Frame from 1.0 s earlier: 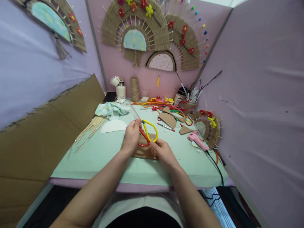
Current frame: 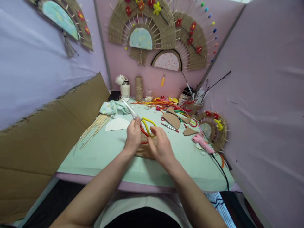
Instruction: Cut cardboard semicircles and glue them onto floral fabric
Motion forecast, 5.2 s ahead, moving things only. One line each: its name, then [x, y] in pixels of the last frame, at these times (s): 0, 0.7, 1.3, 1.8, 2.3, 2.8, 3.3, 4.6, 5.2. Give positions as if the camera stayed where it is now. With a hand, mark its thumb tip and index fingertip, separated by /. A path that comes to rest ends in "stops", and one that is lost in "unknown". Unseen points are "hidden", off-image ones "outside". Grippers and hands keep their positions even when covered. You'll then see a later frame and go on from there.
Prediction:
scissors with red and yellow handles: [142, 124] [158, 132] [164, 121] [157, 127] [158, 127] [158, 127] [158, 129] [155, 131] [156, 132]
rectangular corrugated cardboard piece: [144, 146] [136, 122] [131, 103] [125, 102] [133, 107] stops
right hand: [150, 137]/[150, 128] [159, 137]/[160, 137] [158, 121]/[159, 124] [154, 127]/[153, 132] [156, 127]/[153, 132] [156, 127]/[153, 132] [156, 126]/[153, 133] [152, 132]/[149, 134] [152, 131]/[150, 136]

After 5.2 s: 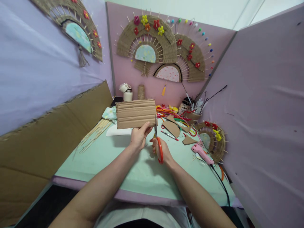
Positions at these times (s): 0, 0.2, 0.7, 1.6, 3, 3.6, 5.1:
rectangular corrugated cardboard piece: [136, 114] [136, 114] [137, 114] [134, 115] [140, 115] [142, 117] [144, 117]
left hand: [150, 122]/[148, 121] [150, 122]/[148, 121] [151, 123]/[148, 122] [145, 119]/[142, 117] [148, 120]/[143, 117] [150, 121]/[146, 119] [151, 121]/[146, 118]

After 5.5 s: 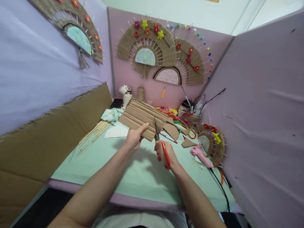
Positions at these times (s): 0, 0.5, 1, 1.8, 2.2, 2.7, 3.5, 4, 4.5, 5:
left hand: [149, 123]/[144, 120] [148, 123]/[144, 121] [149, 125]/[145, 120] [148, 126]/[144, 122] [146, 125]/[142, 121] [147, 126]/[143, 119] [148, 129]/[146, 122] [145, 123]/[143, 121] [142, 121]/[139, 118] [142, 120]/[139, 117]

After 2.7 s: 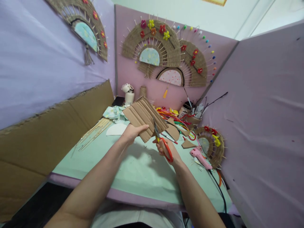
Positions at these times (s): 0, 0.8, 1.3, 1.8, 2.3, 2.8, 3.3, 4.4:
scissors with red and yellow handles: [160, 138] [161, 141] [161, 141] [159, 141] [158, 140] [160, 142] [159, 141] [169, 135]
rectangular corrugated cardboard piece: [145, 118] [147, 121] [148, 120] [146, 121] [146, 121] [146, 123] [145, 122] [150, 162]
left hand: [150, 125]/[145, 118] [151, 128]/[149, 121] [148, 122]/[146, 120] [146, 120]/[142, 117] [146, 119]/[142, 116] [146, 121]/[142, 118] [145, 119]/[141, 118] [154, 153]/[155, 151]
right hand: [159, 138]/[154, 143] [157, 141]/[156, 149] [157, 140]/[159, 149] [155, 141]/[154, 148] [154, 140]/[153, 147] [155, 142]/[157, 151] [155, 141]/[158, 151] [165, 139]/[166, 144]

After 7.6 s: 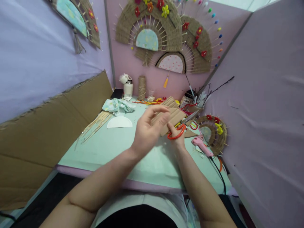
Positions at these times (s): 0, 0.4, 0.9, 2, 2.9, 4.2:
scissors with red and yellow handles: hidden [183, 123] [156, 132] stops
rectangular corrugated cardboard piece: hidden [167, 115] [143, 96] [153, 100] stops
left hand: [165, 114]/[165, 115] [160, 124]/[158, 125] [139, 109]/[138, 112] [144, 113]/[143, 115] stops

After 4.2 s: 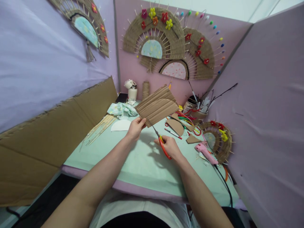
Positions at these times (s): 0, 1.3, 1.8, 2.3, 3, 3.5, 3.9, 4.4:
rectangular corrugated cardboard piece: [157, 106] [160, 112] [160, 112] [158, 111] [162, 111] [162, 111] [162, 109] [159, 109]
left hand: [148, 117]/[147, 119] [153, 122]/[151, 128] [152, 121]/[150, 127] [147, 116]/[147, 123] [149, 119]/[150, 126] [149, 120]/[149, 125] [148, 118]/[148, 124] [148, 122]/[147, 120]

